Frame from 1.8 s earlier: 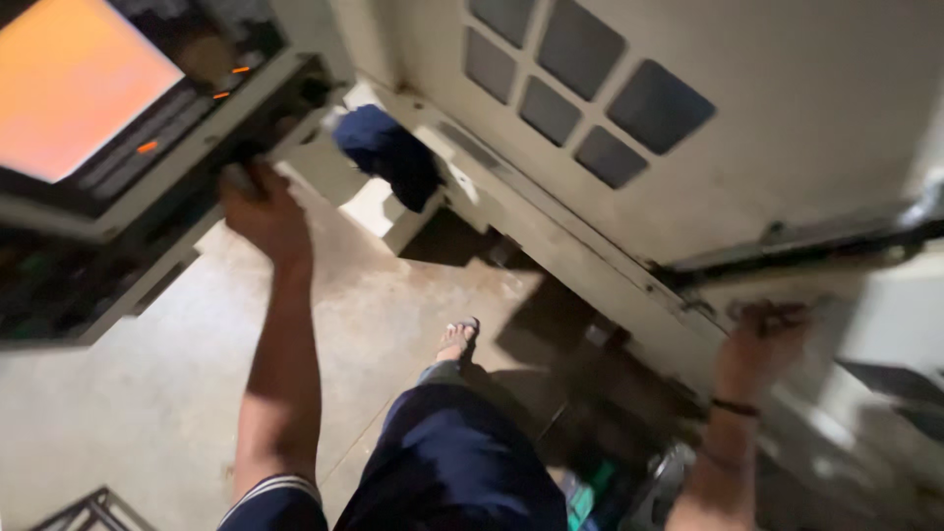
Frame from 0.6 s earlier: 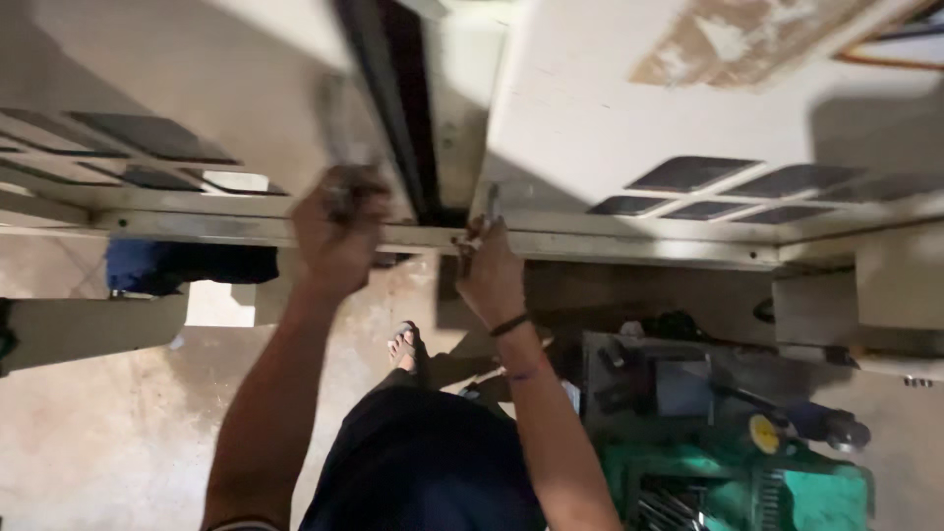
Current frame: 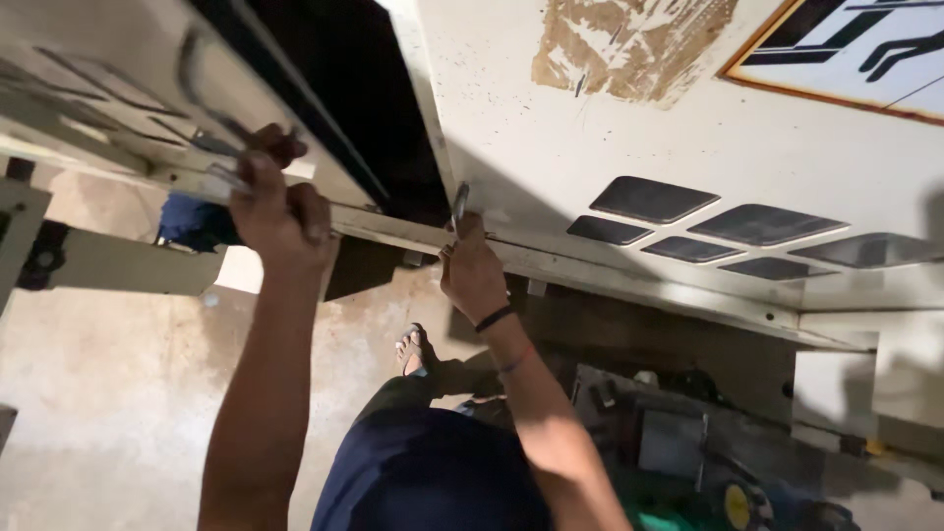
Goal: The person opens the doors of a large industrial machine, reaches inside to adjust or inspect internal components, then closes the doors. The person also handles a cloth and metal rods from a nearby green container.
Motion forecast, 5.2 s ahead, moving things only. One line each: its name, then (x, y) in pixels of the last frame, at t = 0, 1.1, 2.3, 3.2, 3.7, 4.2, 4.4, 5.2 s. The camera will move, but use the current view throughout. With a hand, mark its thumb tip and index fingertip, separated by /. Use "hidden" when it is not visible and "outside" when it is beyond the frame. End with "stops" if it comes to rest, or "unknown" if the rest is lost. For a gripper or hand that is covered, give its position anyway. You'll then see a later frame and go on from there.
left cream sliding machine door with windows: (133, 81) (261, 70) hidden hidden hidden hidden hidden hidden
right cream sliding machine door with windows: (693, 155) (655, 133) (840, 393) stops
shiny steel rod: (236, 177) (362, 215) (530, 394) outside outside outside outside outside
left hand: (254, 157)/(276, 137) (405, 203)/(416, 176) (520, 411)/(537, 388) outside outside outside outside outside
right hand: (446, 254)/(456, 225) (423, 253)/(464, 217) (658, 528)/outside outside outside outside outside outside

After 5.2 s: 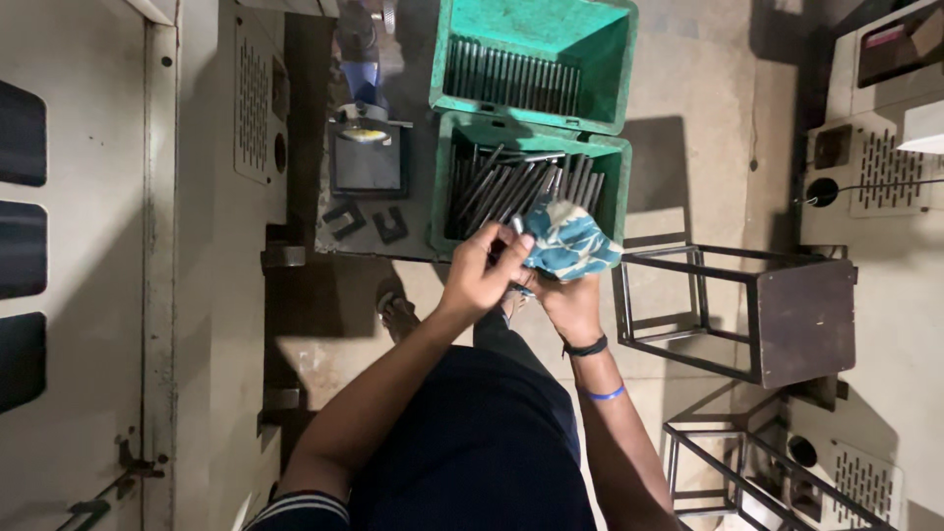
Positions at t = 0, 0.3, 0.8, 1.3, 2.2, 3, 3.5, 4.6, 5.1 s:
blue and white floral cloth: (568, 243) (538, 249) (558, 245) (537, 249) (294, 179) (569, 175) (517, 165) stops
shiny steel rod: (512, 232) (490, 238) (503, 248) (422, 250) hidden (339, 249) (331, 142) (333, 87) hidden
thin dark metal tool: hidden hidden hidden hidden (516, 324) (572, 325) (598, 326) hidden hidden
left hand: (526, 242)/(517, 245) (490, 232)/(500, 236) (488, 235)/(500, 237) (443, 261)/(430, 233) (350, 190)/(348, 186) (331, 241)/(330, 223) (353, 148)/(337, 134) (342, 89)/(332, 73) unknown
right hand: (517, 271)/(533, 242) (513, 268)/(519, 250) (556, 246)/(550, 233) (531, 262)/(533, 246) (490, 280)/(485, 272) (571, 219)/(593, 194) (576, 316)/(594, 303) (564, 370)/(573, 365) (564, 362)/(573, 361)

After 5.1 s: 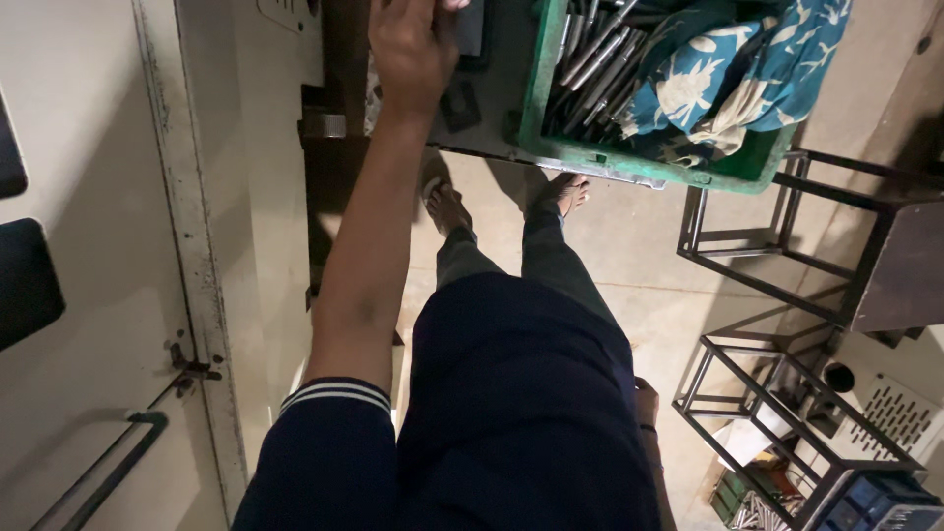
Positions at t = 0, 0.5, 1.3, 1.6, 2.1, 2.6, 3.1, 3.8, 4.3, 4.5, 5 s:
shiny steel rod: hidden hidden (461, 180) (458, 215) (548, 292) (570, 295) (575, 313) (545, 281) (426, 146) (427, 134) (377, 111)
dark U-shaped snap gauge: (460, 106) (460, 106) (447, 169) (494, 227) (586, 286) (596, 288) (572, 315) (570, 290) (426, 162) (442, 133) (442, 133)
dark snap gauge with pale jaws: (381, 141) (381, 141) (381, 141) (381, 141) (381, 141) (381, 141) (381, 141) (381, 141) (381, 141) (381, 141) (365, 121)
right hand: (618, 364)/(627, 364) (620, 362)/(628, 358) (631, 283)/(647, 266) (542, 279)/(539, 260) (580, 279)/(580, 261) (596, 269)/(579, 262) (583, 286)/(567, 290) (588, 260)/(576, 254) (592, 265)/(602, 244) (596, 287)/(605, 271) (613, 286)/(621, 272)

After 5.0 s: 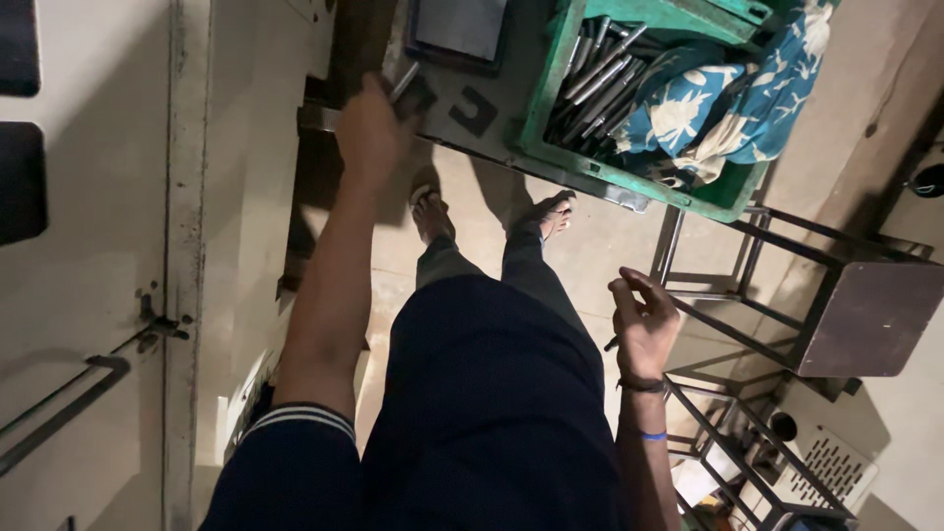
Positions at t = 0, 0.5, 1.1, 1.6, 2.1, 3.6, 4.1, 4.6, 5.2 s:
shiny steel rod: (400, 86) (515, 228) (627, 286) (635, 288) (636, 288) (580, 168) hidden hidden hidden
dark snap gauge with pale jaws: (415, 100) (559, 238) (632, 274) (632, 280) (640, 281) (713, 351) (730, 382) (761, 358) (696, 275)
thin dark metal tool: (617, 339) hidden hidden hidden hidden (658, 385) (666, 415) (674, 383) hidden
left hand: (417, 117)/(384, 87) (527, 249)/(504, 242) (599, 298)/(610, 277) (603, 297)/(616, 283) (601, 297)/(610, 286) (597, 190)/(588, 177) unknown
right hand: (616, 285)/(624, 272) (572, 267)/(570, 244) (631, 250)/(595, 251) (631, 248)/(597, 253) (635, 247)/(595, 249) (716, 337)/(694, 338) (735, 377)/(715, 372) (758, 350)/(738, 349) (692, 266)/(671, 254)

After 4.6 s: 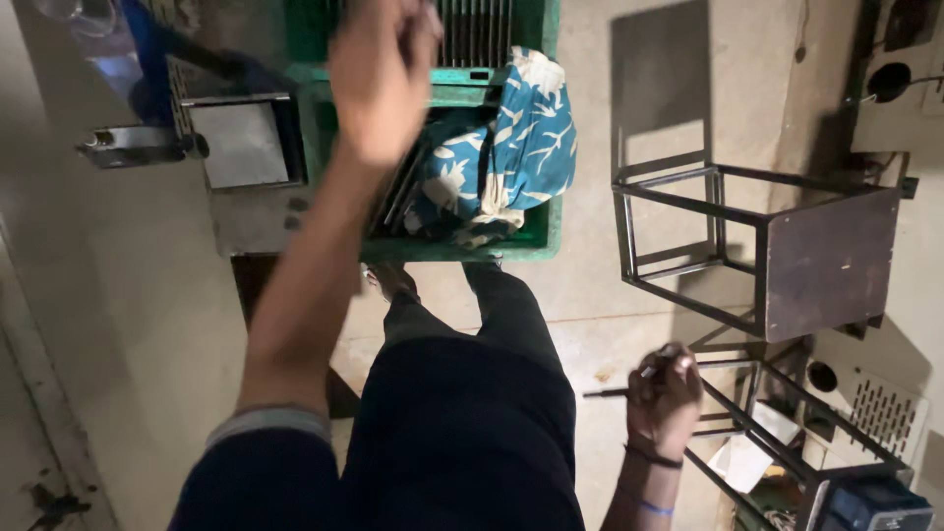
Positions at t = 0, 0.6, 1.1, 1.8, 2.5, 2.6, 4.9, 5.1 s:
blue and white floral cloth: (499, 155) (499, 155) (580, 174) (513, 221) (534, 249) (514, 235) (527, 153) (527, 153)
shiny steel rod: hidden (473, 343) (417, 278) (512, 284) (499, 250) (487, 239) hidden hidden
dark snap gauge with pale jaws: (664, 363) (532, 293) hidden hidden hidden hidden (553, 321) (554, 318)
left hand: (437, 76)/(431, 62) (450, 351)/(455, 339) (401, 303)/(419, 280) (499, 294)/(509, 279) (495, 285)/(508, 285) (500, 279)/(508, 273) unknown
right hand: (688, 348)/(668, 350) (566, 287)/(552, 276) (571, 193)/(596, 191) (530, 247)/(532, 246) (595, 260)/(570, 256) (569, 263)/(542, 272) (559, 275)/(539, 281) (559, 274)/(538, 280)

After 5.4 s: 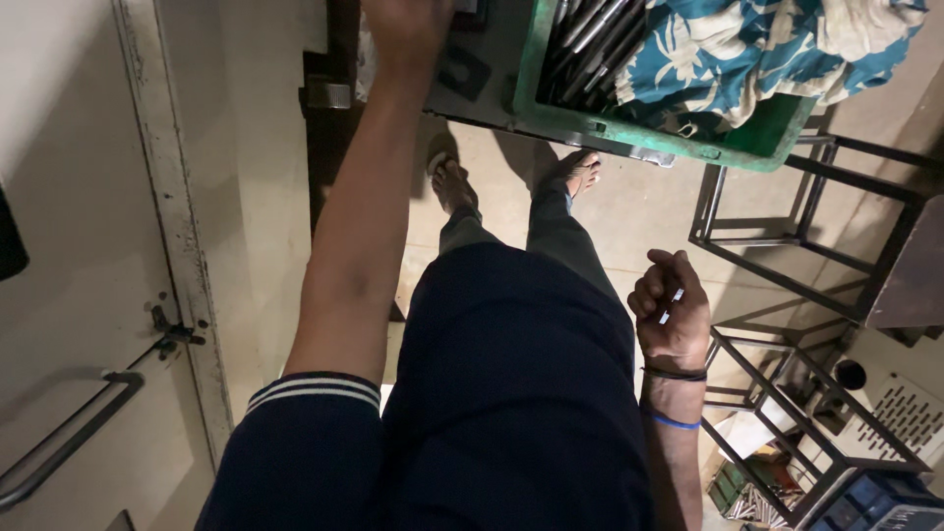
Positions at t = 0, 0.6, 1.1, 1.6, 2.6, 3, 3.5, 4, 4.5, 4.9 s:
shiny steel rod: hidden (436, 20) (640, 279) (651, 285) (587, 302) (554, 234) (391, 128) (403, 196) (510, 231) (552, 242)
dark U-shaped snap gauge: (463, 74) (463, 74) (463, 74) (463, 74) (463, 74) (463, 74) (463, 74) (474, 150) (530, 222) (563, 214)
dark snap gauge with pale jaws: (670, 304) (663, 294) (677, 271) (684, 275) (644, 283) (602, 256) (421, 136) (406, 98) stops
left hand: outside/(443, 4) (466, 66)/(453, 63) (617, 295)/(627, 266) (623, 298)/(623, 278) (609, 307)/(574, 285) (572, 265)/(538, 268) (419, 140)/(411, 159) (417, 205)/(408, 214) (499, 247)/(496, 229) (537, 252)/(529, 244)
right hand: (683, 254)/(655, 259) (674, 257)/(649, 245) (648, 242)/(622, 240) (650, 242)/(624, 245) (630, 249)/(613, 244) (586, 250)/(578, 222) (512, 235)/(518, 188) (485, 194)/(487, 164) (541, 227)/(529, 218) (552, 225)/(532, 228)

